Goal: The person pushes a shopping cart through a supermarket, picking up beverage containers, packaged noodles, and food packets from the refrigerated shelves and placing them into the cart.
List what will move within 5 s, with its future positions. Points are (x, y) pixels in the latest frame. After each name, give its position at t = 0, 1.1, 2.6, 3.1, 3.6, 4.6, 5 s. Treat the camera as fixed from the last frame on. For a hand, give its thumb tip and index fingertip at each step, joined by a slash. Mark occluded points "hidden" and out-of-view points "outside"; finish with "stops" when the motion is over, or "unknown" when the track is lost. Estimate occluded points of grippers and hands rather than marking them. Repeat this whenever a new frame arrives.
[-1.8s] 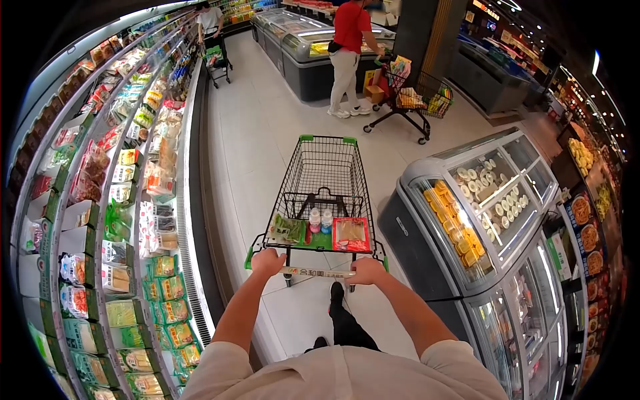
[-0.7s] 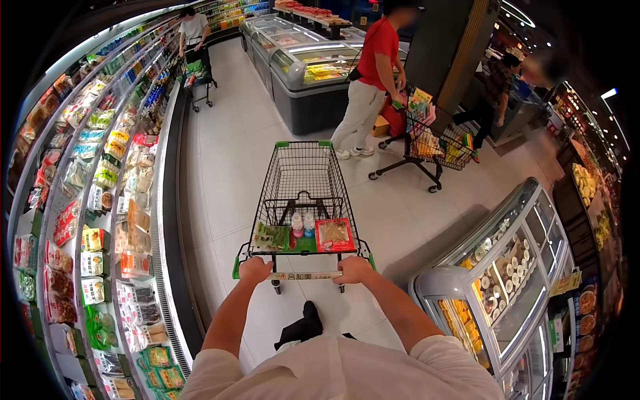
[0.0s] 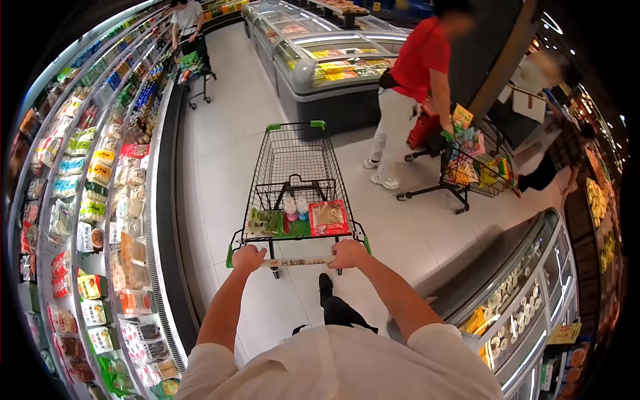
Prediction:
black wire shopping cart with green trim: (296, 192) (234, 121) (182, 123) (174, 137) (163, 145) (150, 162) (151, 170)
left hand: (263, 250)/(255, 257) (221, 151)/(217, 160) (224, 85)/(225, 92) (205, 85)/(207, 90) (183, 92)/(185, 96) (161, 105)/(164, 109) (159, 110)/(161, 114)
right hand: (332, 268)/(338, 257) (268, 138)/(274, 135) (218, 84)/(208, 84) (195, 89)/(186, 92) (184, 93)/(175, 98) (141, 121)/(133, 127) (137, 131)/(136, 134)

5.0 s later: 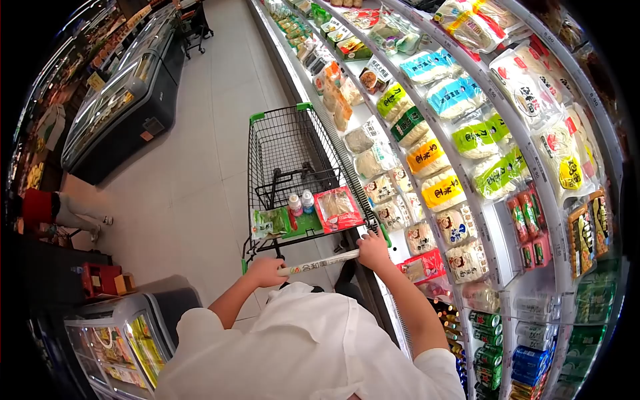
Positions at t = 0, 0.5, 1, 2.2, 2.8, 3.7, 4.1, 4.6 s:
red noodle packet: (338, 209) (338, 209) (338, 209) (340, 202) (375, 188) (401, 263) (427, 266) (423, 270)
left hand: (287, 278)/(283, 272) (286, 272)/(277, 264) (290, 267)/(278, 256) (334, 187)/(339, 190) (374, 173)/(379, 172) (425, 246)/(436, 232) (430, 260)/(428, 259) (427, 261)/(424, 261)
right hand: (362, 250)/(362, 246) (355, 252)/(358, 246) (353, 242)/(356, 236) (346, 243)/(350, 230) (380, 188)/(382, 182) (430, 262)/(424, 261) (436, 273)/(435, 271) (428, 277)/(427, 275)

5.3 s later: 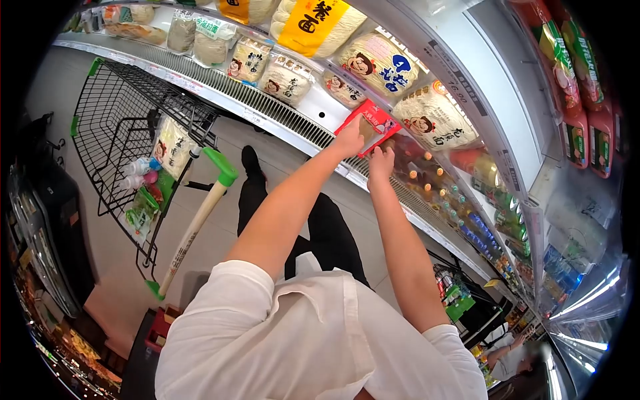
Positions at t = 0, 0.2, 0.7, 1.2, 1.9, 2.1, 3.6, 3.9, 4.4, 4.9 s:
red noodle packet: (369, 128) (358, 121) stops
white noodle packet with cartoon face: (174, 147) (174, 147) (177, 143) (192, 139) (171, 149) (156, 149) (320, 115) (323, 104) stops
left hand: (362, 135)/(357, 112) (357, 156)/(360, 142) (146, 170)/(150, 164) (172, 161)/(173, 164) (140, 154)/(163, 145) (112, 159)/(142, 138) (304, 111)/(312, 117) (302, 115)/(312, 121) (300, 138)/(313, 143) (316, 156)/(325, 153)
right hand: (376, 147)/(387, 146) (357, 154)/(357, 148) (206, 135)/(206, 126) (177, 130)/(182, 127) (126, 148)/(134, 150) (111, 160)/(117, 163) (325, 111)/(330, 113) (334, 84)/(338, 84) (347, 85)/(350, 83) (342, 110)/(355, 96)

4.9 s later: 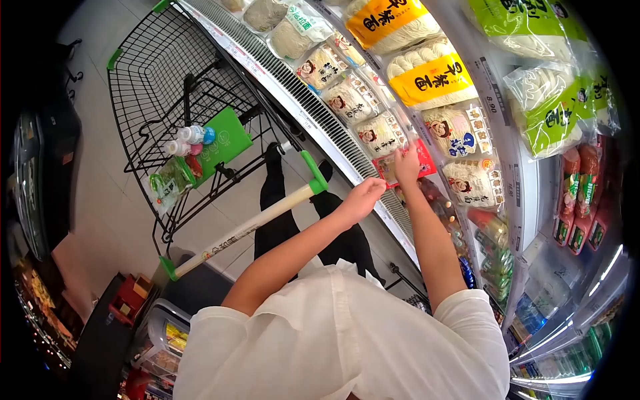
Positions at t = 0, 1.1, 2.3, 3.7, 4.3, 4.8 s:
black wire shopping cart with green trim: (198, 125) (169, 106) (146, 101) (147, 96) stops
noodle pack with orange label: (385, 20) (385, 20) (385, 20) (377, 34) (316, 28) (157, 73)
left hand: (384, 187)/(385, 185) (281, 171)/(291, 140) (236, 128)/(238, 97) (231, 124)/(233, 94) (216, 104)/(216, 88) (128, 89)/(158, 76)
right hand: (396, 150)/(409, 141) (360, 204)/(366, 198) (375, 95)/(402, 73) (400, 37)/(409, 30) (352, 22)/(355, 16) (133, 58)/(148, 63)

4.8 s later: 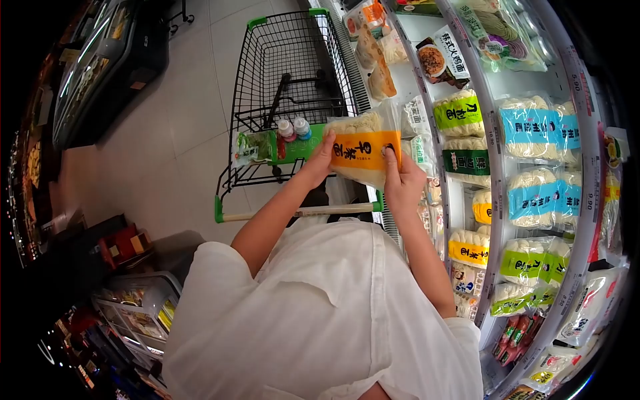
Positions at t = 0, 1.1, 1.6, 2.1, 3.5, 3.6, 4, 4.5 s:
noodle pack with orange label: (364, 148) (335, 144) (336, 141) (341, 142) hidden hidden hidden hidden
noodle pack with dark green label: (467, 161) (467, 161) (467, 161) (468, 160) (331, 134) (334, 135) stops
left hand: (332, 130)/(345, 132) (323, 140)/(312, 144) (322, 149)/(310, 140) (350, 161)/(342, 149) (325, 132)/(320, 129) (325, 136)/(316, 131) (313, 150)/(299, 141) (260, 194)/(256, 199)
right hand: (389, 152)/(387, 160) (360, 150)/(370, 134) (483, 184)/(488, 185) (485, 182)/(485, 180) (358, 141)/(358, 140) (361, 145)/(361, 144) (359, 165)/(370, 144) (353, 210)/(352, 200)

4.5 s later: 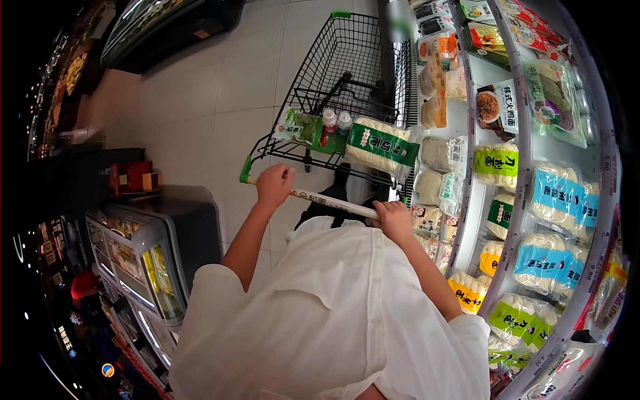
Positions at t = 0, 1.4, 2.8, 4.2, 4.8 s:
black wire shopping cart with green trim: (342, 105) (337, 23) outside outside outside
left hand: (293, 170)/(287, 173) (292, 62)/(281, 73) outside outside outside
right hand: (374, 217)/(377, 207) (372, 86)/(389, 87) outside outside outside

